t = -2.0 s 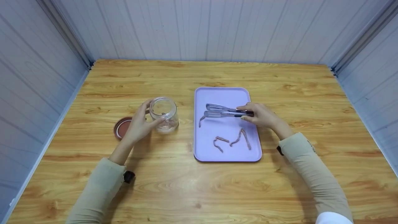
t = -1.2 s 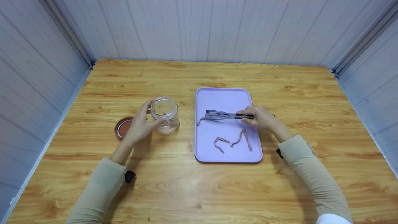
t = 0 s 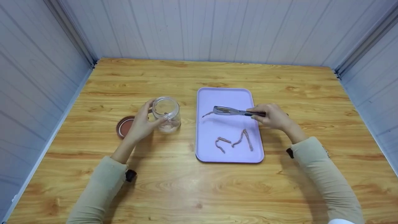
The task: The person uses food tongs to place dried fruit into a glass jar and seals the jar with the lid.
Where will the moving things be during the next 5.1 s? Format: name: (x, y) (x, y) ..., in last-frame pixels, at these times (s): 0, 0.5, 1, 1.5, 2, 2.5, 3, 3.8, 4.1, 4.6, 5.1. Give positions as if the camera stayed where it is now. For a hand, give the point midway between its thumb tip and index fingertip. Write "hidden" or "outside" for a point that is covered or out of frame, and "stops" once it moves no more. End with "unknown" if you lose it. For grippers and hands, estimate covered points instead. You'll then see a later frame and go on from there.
metal food tongs: (239, 112) (244, 104) (240, 94) (227, 89) (209, 93) (199, 99) (206, 95) (240, 119) (247, 132) (251, 141) (251, 142)
curved dried fruit strip: (210, 113) (212, 104) (205, 95) (192, 92) (176, 97) (173, 108) hidden hidden hidden hidden hidden
right hand: (247, 113) (252, 106) (248, 96) (236, 91) (218, 94) (208, 99) (216, 96) (248, 121) (255, 134) (260, 144) (260, 145)

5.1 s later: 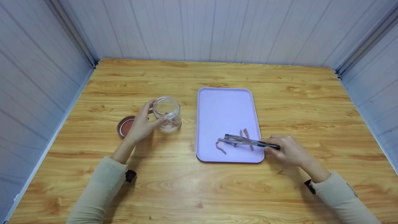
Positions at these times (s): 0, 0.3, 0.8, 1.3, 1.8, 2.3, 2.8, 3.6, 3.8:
metal food tongs: (251, 142) (252, 141) (254, 134) (256, 123) (253, 111) (241, 104) (228, 98) (206, 93) (201, 95)
hooked dried fruit strip: (218, 141) (218, 141) (219, 131) (219, 120) (215, 107) (203, 101) (190, 95) (170, 90) (165, 92)
right hand: (260, 145) (261, 144) (263, 137) (265, 127) (262, 115) (250, 107) (236, 101) (216, 95) (211, 98)

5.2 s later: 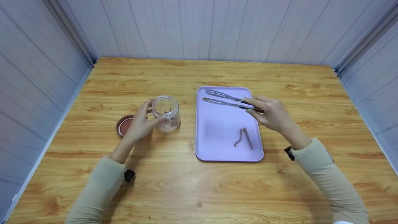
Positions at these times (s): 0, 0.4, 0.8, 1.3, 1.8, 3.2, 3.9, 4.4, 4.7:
metal food tongs: (234, 102) (257, 117) (270, 129) (270, 131) (270, 132) (269, 132) (267, 119) (254, 114) (239, 106)
straight dried fruit strip: (248, 138) (248, 138) (248, 138) (248, 138) (249, 139) (251, 136) (249, 122) (234, 117) (221, 109)
right hand: (243, 105) (266, 120) (278, 132) (279, 135) (280, 136) (278, 137) (276, 124) (261, 117) (247, 109)

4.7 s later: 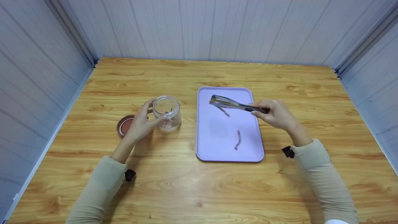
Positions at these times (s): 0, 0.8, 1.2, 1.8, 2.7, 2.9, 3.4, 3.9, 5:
metal food tongs: (239, 106) (210, 94) (192, 94) (182, 97) (225, 100) (236, 107) (257, 124) (264, 133) (260, 135)
straight dried fruit strip: (221, 109) (193, 97) (177, 96) hidden hidden hidden hidden hidden hidden
right hand: (248, 109) (218, 98) (200, 97) (191, 100) (234, 103) (245, 109) (264, 127) (271, 136) (266, 139)

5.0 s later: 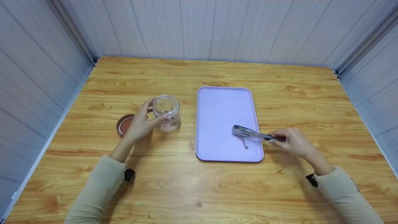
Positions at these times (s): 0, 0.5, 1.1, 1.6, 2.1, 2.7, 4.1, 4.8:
metal food tongs: (259, 135) (260, 129) (259, 109) (240, 94) (214, 94) (190, 91) (222, 90) (244, 99)
short wavy dried fruit strip: (243, 141) (243, 133) (241, 113) (222, 98) (197, 99) (171, 94) hidden hidden
right hand: (266, 139) (268, 132) (267, 112) (247, 99) (222, 97) (198, 95) (230, 94) (251, 103)

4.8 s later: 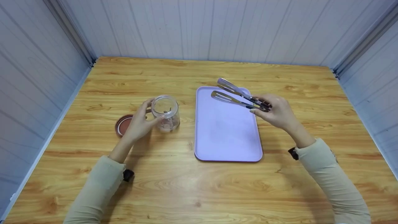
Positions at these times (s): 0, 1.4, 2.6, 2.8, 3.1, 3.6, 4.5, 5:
metal food tongs: (243, 99) (279, 110) (295, 132) (295, 133) (294, 133) stops
left hand: (158, 106) (158, 106) (157, 107) (157, 106) (157, 106) (157, 106) (151, 107) (145, 110)
right hand: (250, 103) (282, 114) (292, 126) (291, 127) (290, 127) (293, 127) (275, 107) (235, 107)

